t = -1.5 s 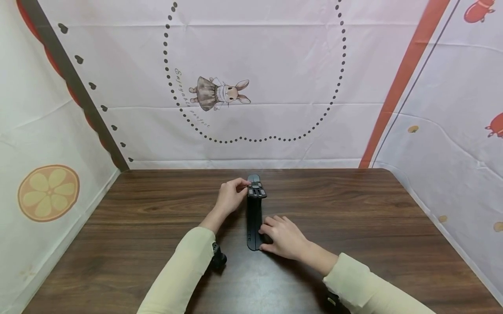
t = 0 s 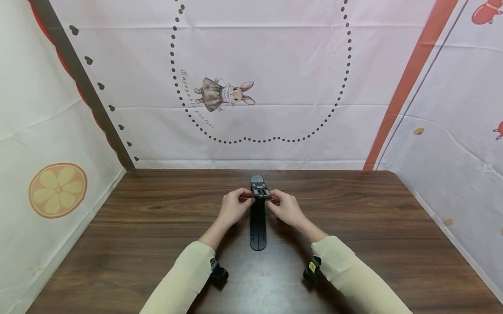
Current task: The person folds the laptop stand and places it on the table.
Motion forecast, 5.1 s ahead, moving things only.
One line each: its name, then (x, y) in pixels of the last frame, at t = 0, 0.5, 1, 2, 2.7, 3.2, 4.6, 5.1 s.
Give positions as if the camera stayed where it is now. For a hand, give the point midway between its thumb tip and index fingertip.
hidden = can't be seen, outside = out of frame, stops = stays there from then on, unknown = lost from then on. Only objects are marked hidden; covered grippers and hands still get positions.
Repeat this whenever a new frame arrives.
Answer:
left hand: (250, 197) (251, 197) (252, 195) (251, 193) (250, 192) (250, 189) (249, 184) (248, 185)
right hand: (263, 200) (261, 200) (260, 198) (261, 196) (262, 193) (262, 191) (262, 184) (262, 185)

